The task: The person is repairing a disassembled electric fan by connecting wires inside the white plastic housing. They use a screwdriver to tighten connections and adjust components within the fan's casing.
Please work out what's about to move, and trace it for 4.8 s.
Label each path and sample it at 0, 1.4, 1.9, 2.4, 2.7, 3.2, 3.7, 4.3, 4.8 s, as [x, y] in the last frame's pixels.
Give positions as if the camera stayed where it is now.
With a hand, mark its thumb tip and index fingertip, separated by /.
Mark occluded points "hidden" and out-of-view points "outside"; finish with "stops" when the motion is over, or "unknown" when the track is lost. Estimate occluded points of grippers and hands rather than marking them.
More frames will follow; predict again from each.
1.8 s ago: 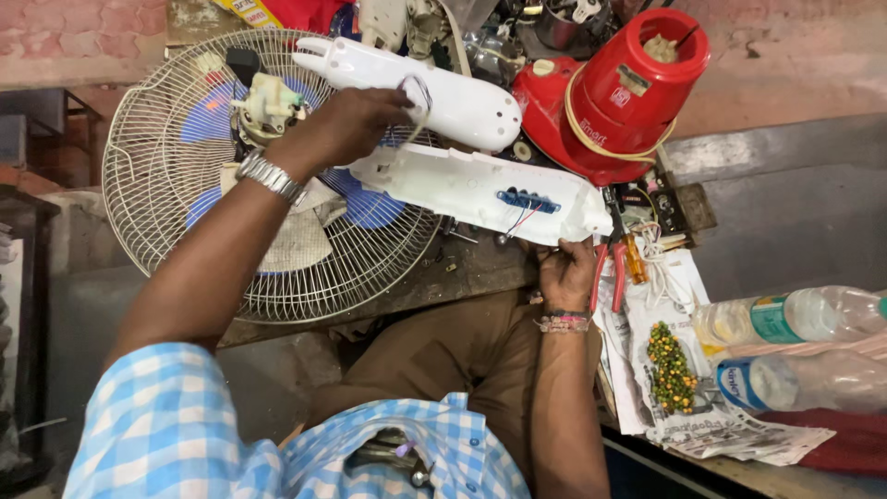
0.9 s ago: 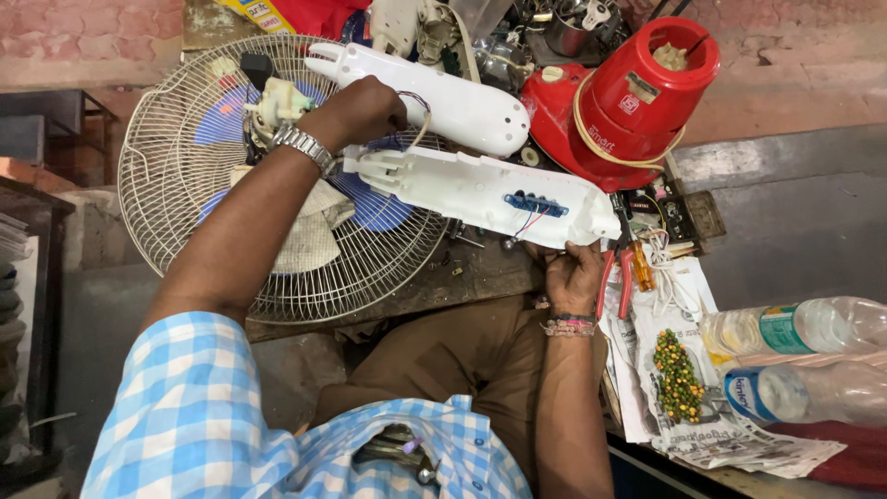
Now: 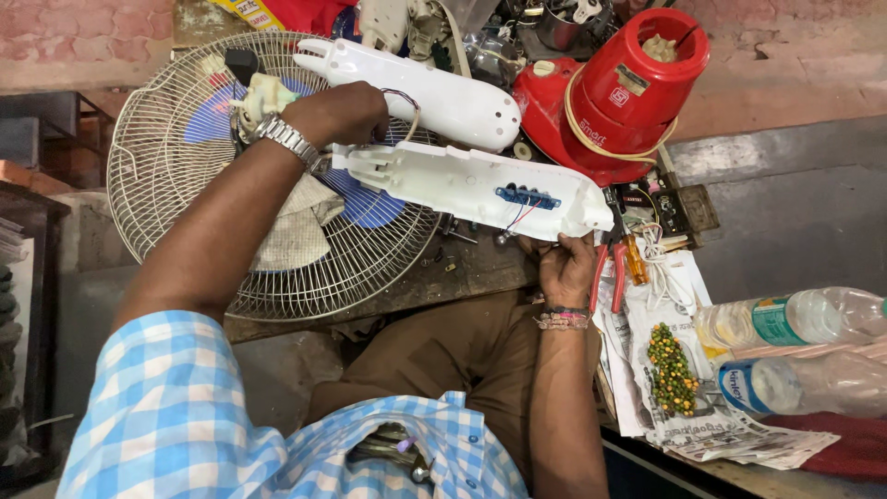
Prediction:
sleeved bundle of thin wires: [414, 107] [430, 107] [443, 94] [426, 103] [415, 89] [415, 105] stops
left hand: [362, 135]/[383, 135] [406, 92]/[423, 89] [453, 85]/[467, 75] [414, 99]/[419, 97] [373, 84]/[369, 82] [371, 119]/[366, 116] [374, 139]/[389, 136] [371, 140]/[382, 143] [367, 144]/[385, 150]

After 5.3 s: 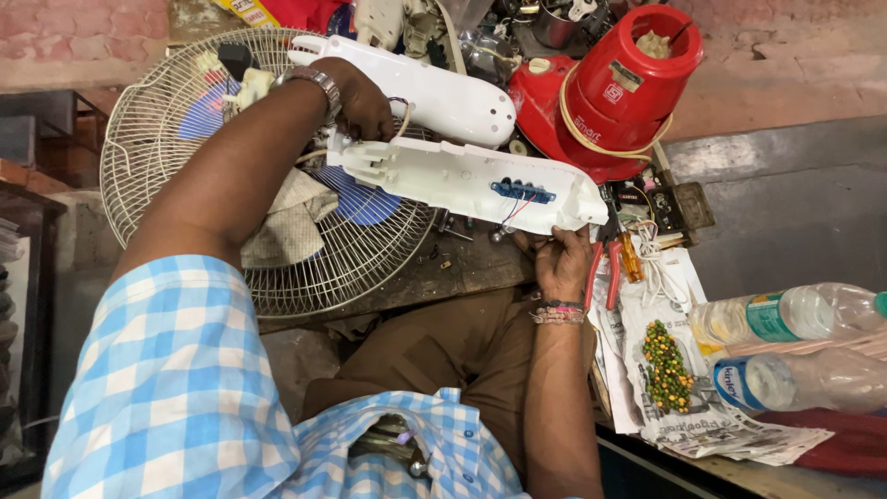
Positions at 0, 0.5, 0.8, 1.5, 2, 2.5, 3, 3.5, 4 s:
sleeved bundle of thin wires: [407, 107] [408, 110] [412, 114] [416, 120] [413, 120] [431, 142] [429, 167] [431, 168] [436, 175]
left hand: [370, 147]/[373, 155] [367, 151]/[372, 160] [361, 142]/[375, 153] [381, 148]/[390, 156] [373, 126]/[385, 133] [419, 151]/[429, 121] [437, 217]/[451, 181] [433, 260]/[438, 178] [418, 195]/[424, 191]
right hand: [557, 229]/[573, 203] [556, 228]/[573, 203] [556, 229]/[575, 202] [554, 226]/[571, 203] [552, 227]/[570, 202] [557, 239]/[584, 215] [433, 243]/[464, 191] [456, 237]/[461, 216] [465, 234]/[466, 222]

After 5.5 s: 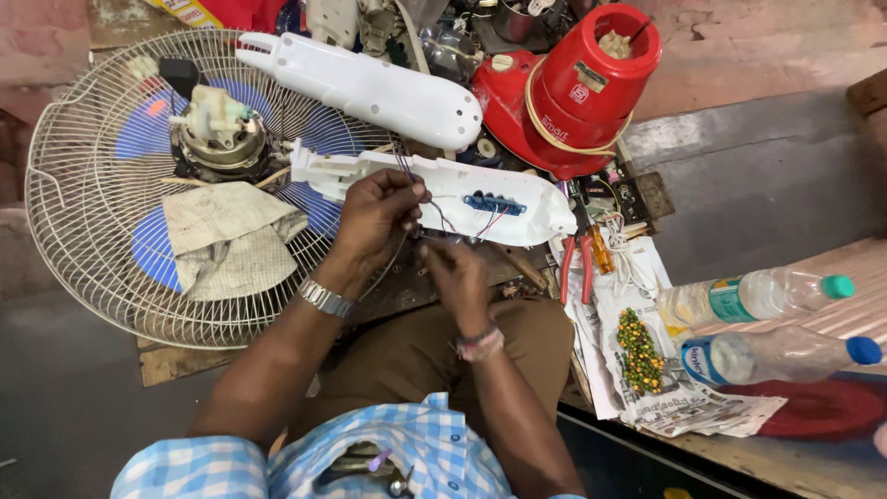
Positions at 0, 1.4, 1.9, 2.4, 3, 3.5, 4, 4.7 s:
sleeved bundle of thin wires: [406, 168] [419, 167] [411, 165] [413, 171] [410, 167] [404, 167] [406, 171] [402, 185]
left hand: [420, 191]/[417, 187] [436, 188]/[427, 183] [433, 185]/[418, 182] [429, 196]/[419, 185] [430, 189]/[417, 186] [428, 190]/[412, 190] [421, 197]/[414, 189] [400, 233]/[397, 227]
right hand: [422, 250]/[423, 244] [447, 207]/[436, 217] [439, 210]/[448, 194] [446, 213]/[438, 217] [438, 213]/[441, 208] [424, 222]/[438, 214] [435, 218]/[424, 227] [402, 253]/[405, 269]

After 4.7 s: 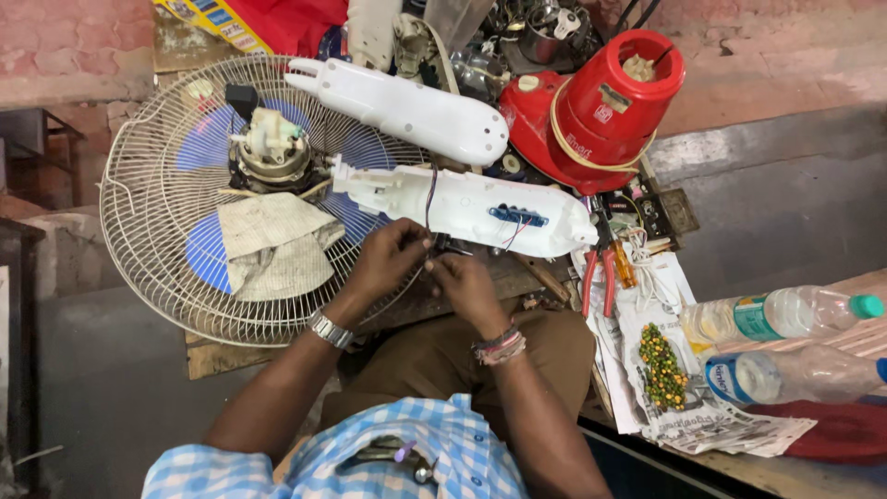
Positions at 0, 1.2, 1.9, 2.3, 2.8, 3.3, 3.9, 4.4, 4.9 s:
sleeved bundle of thin wires: [430, 198] [419, 131] [419, 119] [430, 111] [392, 111] [393, 129] [399, 124] stops
left hand: [426, 244]/[424, 238] [377, 147]/[379, 143] [385, 128]/[380, 119] [427, 105]/[432, 123] [386, 125]/[383, 127] [384, 151]/[385, 147] [389, 161]/[392, 153] [390, 152]/[386, 147] [394, 153]/[389, 150]
right hand: [427, 263]/[429, 278] [444, 316]/[447, 300] stops

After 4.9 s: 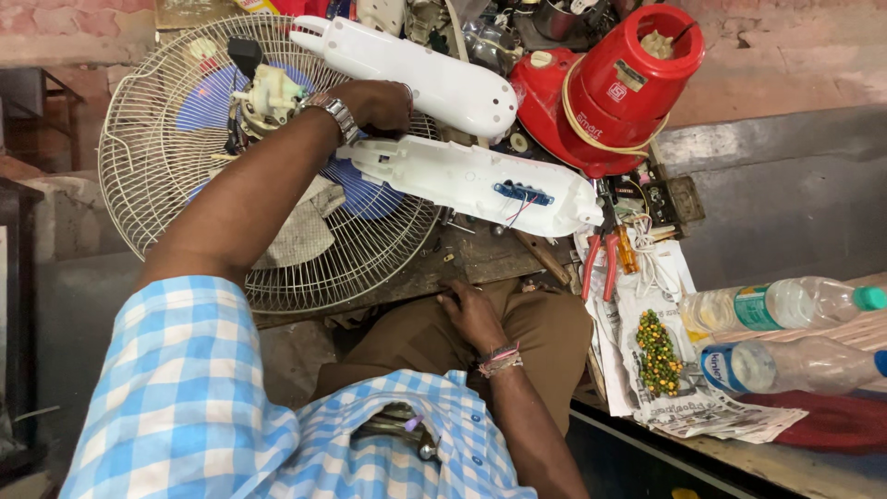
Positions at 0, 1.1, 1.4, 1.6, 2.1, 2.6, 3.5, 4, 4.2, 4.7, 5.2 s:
sleeved bundle of thin wires: [409, 93] hidden hidden hidden [409, 97] [411, 99] [414, 94] [414, 95] [415, 97] [418, 104] [421, 107]

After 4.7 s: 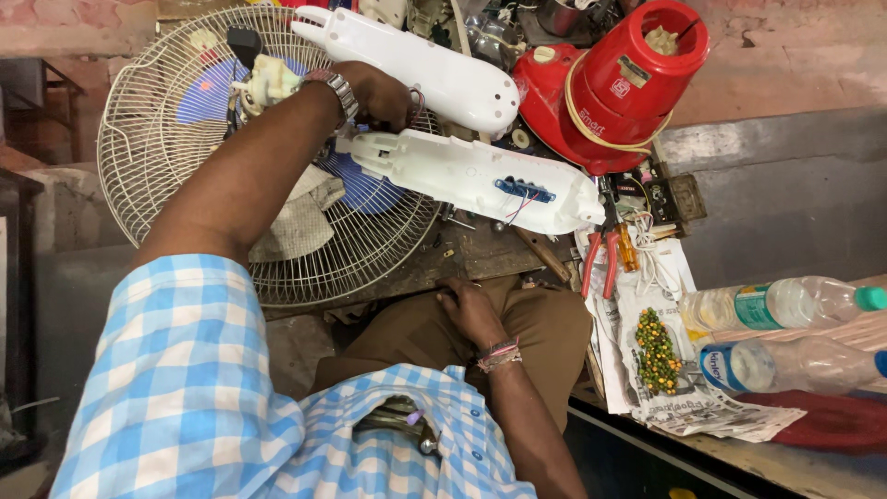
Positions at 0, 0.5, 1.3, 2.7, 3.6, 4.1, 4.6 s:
sleeved bundle of thin wires: [420, 98] [422, 101] [424, 104] [431, 137] [442, 144] [441, 136] [424, 78]
left hand: [400, 128]/[392, 134] [396, 131]/[388, 130] [399, 134]/[386, 127] [396, 181]/[396, 173] [387, 182]/[396, 166] [405, 208]/[399, 194] [409, 115]/[407, 121]
right hand: [439, 296]/[440, 281] [440, 297]/[440, 282] [440, 296]/[440, 282] [416, 190]/[410, 170] [424, 179]/[427, 174] [434, 195]/[430, 189] [461, 182]/[464, 154]

